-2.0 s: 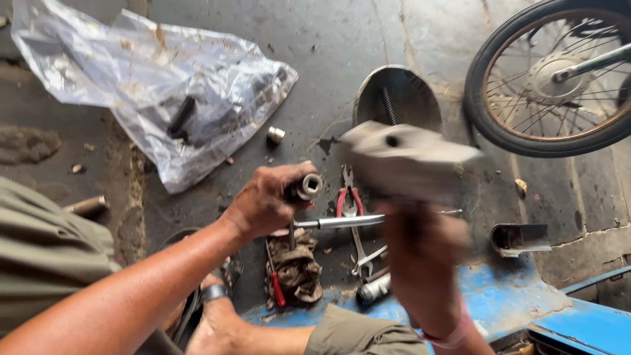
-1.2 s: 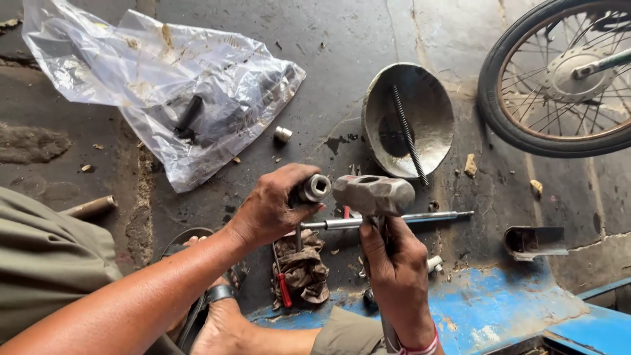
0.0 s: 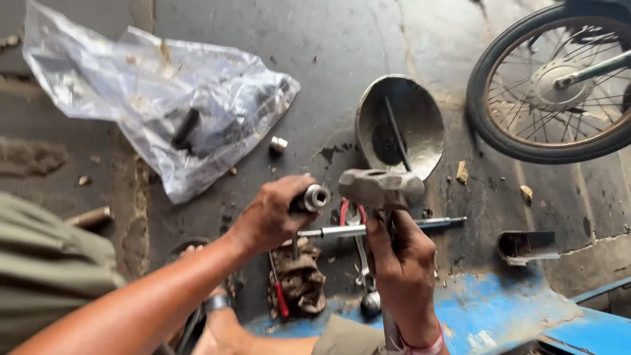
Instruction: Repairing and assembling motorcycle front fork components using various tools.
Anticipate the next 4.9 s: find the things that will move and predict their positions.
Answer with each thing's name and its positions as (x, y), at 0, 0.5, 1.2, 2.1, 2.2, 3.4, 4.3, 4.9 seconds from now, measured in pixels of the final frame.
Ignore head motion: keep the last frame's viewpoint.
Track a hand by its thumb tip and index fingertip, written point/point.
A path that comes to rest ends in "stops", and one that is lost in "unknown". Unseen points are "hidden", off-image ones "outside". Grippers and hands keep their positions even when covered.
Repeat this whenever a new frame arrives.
steel club hammer: (382, 190) (365, 177) (351, 174) (358, 178) (356, 178) (364, 178) (533, 200) (336, 180)
right hand: (371, 217)/(366, 213) (364, 214)/(366, 211) (314, 205)/(327, 193) (321, 203)/(332, 192) (320, 203)/(331, 196) (355, 201)/(345, 212) (375, 223)/(375, 220) (340, 203)/(342, 204)

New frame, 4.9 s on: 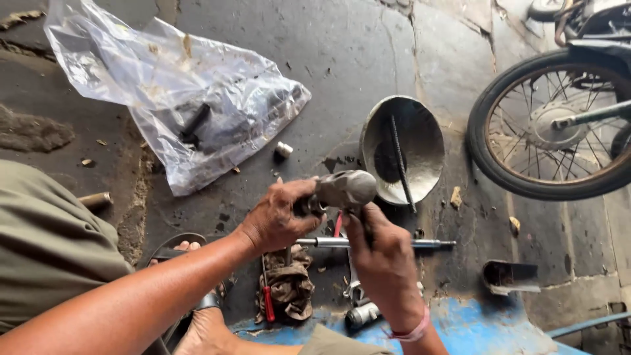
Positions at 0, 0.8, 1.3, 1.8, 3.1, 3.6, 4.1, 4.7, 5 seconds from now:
steel club hammer: (348, 191) (498, 207) (418, 177) (381, 188) (359, 190) (374, 197) (351, 197) (365, 195) (480, 197)
large steel socket: (317, 204) (319, 199) (322, 198) (334, 199) (326, 196) (324, 199) (315, 201) (326, 203) (323, 202)
left hand: (321, 219)/(318, 187) (320, 215)/(322, 192) (323, 214)/(323, 196) (329, 225)/(322, 190) (324, 217)/(331, 183) (326, 214)/(330, 191) (327, 216)/(330, 186) (328, 217)/(330, 202) (327, 215)/(327, 198)
right hand: (351, 215)/(352, 215) (419, 232)/(418, 221) (374, 210)/(386, 194) (340, 208)/(351, 198) (322, 209)/(333, 195) (370, 224)/(369, 233) (349, 219)/(348, 211) (366, 235)/(370, 221) (420, 224)/(420, 225)

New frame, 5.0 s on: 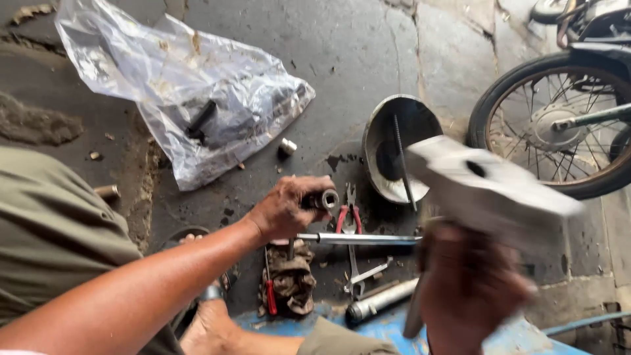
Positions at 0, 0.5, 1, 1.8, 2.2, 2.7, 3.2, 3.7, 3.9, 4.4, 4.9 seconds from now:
steel club hammer: (485, 197) (385, 191) (496, 214) (359, 200) (369, 185) (433, 196) (373, 185) (361, 174) (381, 195) (354, 203) (356, 207)
large steel socket: (327, 199) (326, 201) (329, 198) (333, 200) (335, 201) (375, 197) (334, 194) (326, 192) (328, 193) (319, 197) (324, 194)
left hand: (331, 212)/(331, 195) (329, 217)/(333, 195) (331, 210)/(332, 194) (329, 221)/(339, 186) (324, 217)/(330, 186) (324, 214)/(328, 183) (323, 210)/(329, 181) (328, 213)/(333, 180) (328, 213)/(334, 178) (323, 207)/(334, 185) (324, 210)/(334, 186)
right hand: (425, 223)/(425, 223) (376, 215)/(375, 211) (403, 242)/(406, 234) (351, 223)/(353, 221) (329, 209)/(338, 199) (380, 204)/(394, 196) (332, 204)/(343, 194) (354, 200)/(346, 203) (385, 215)/(370, 226) (353, 224)/(355, 229) (368, 239)/(369, 233)

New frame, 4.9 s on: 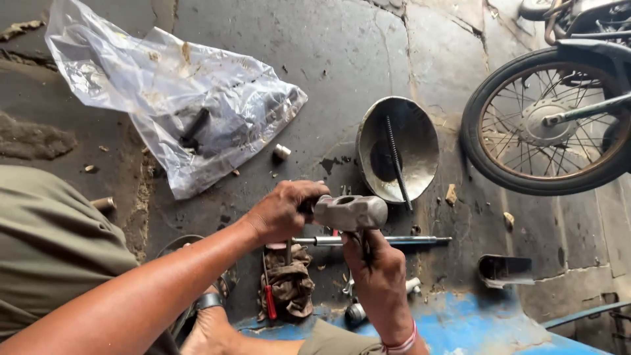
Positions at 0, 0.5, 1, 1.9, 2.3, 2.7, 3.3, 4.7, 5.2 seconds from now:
steel club hammer: (351, 214) (362, 208) (411, 204) (348, 193) (527, 195) (376, 180) (538, 210) (357, 199) (362, 204)
right hand: (364, 245)/(364, 240) (357, 231)/(356, 230) (384, 237)/(385, 244) (347, 214)/(351, 215) (383, 225)/(383, 229) (366, 207)/(369, 208) (433, 217)/(431, 212) (357, 220)/(362, 217) (379, 225)/(381, 230)

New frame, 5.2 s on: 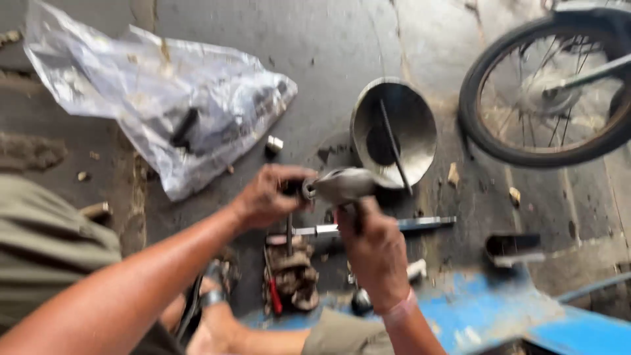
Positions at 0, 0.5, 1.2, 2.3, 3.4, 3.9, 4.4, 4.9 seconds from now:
steel club hammer: (347, 186) (352, 180) (379, 237) (370, 218) (366, 221) (360, 218) (356, 220) (356, 224)
large steel socket: (310, 188) (321, 193) (348, 239) (343, 221) (339, 224) (332, 223) (330, 225) (329, 229)
dark fork outer tube: (292, 187) (300, 198) (332, 211) (319, 233) (321, 218) (335, 217) (333, 212) (322, 205)
left hand: (309, 208)/(318, 183) (308, 215)/(318, 181) (332, 228)/(342, 199) (324, 241)/(331, 230) (324, 236)/(331, 217) (343, 228)/(340, 206) (341, 225)/(337, 203) (330, 219)/(330, 189)
right hand: (364, 205)/(369, 210) (310, 202)/(323, 191) (357, 242)/(359, 247) (353, 220)/(354, 227) (349, 223)/(350, 231) (343, 222)/(343, 229) (340, 222)/(340, 229) (339, 227)/(339, 235)

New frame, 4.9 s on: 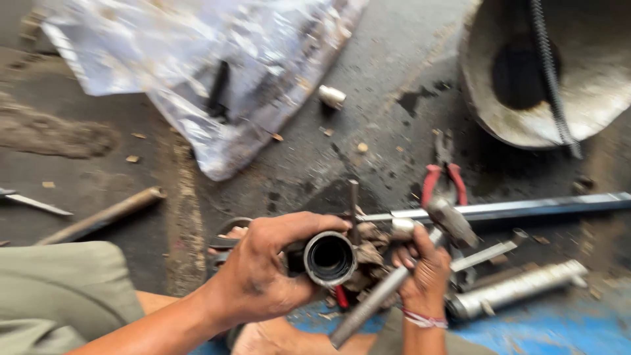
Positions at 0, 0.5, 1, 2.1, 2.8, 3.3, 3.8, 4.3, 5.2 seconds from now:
steel club hammer: (449, 226) (436, 232) (446, 232) (494, 302) (385, 287) (368, 273) (373, 271) (352, 309) hidden
large steel socket: (403, 229) (393, 233) (400, 233) (394, 284) (302, 279) (304, 269) (315, 265) (316, 262) (315, 253)
dark fork outer tube: (324, 258) (301, 232) (311, 228) (320, 241) (312, 239) (309, 235) (293, 258) (294, 261) (293, 247)
left hand: (337, 281)/(343, 229) (309, 270)/(316, 210) (306, 265)/(328, 208) (305, 263)/(342, 226) (306, 264)/(345, 233) (305, 262)/(345, 234) (312, 292)/(326, 239) (318, 294)/(327, 246) (312, 282)/(323, 254)
right hand: (419, 229)/(420, 239) (409, 232)/(409, 236) (416, 233)/(419, 245) (412, 302)/(425, 290) (294, 290)/(326, 272) (288, 278)/(320, 261) (334, 300)/(347, 275) outside outside

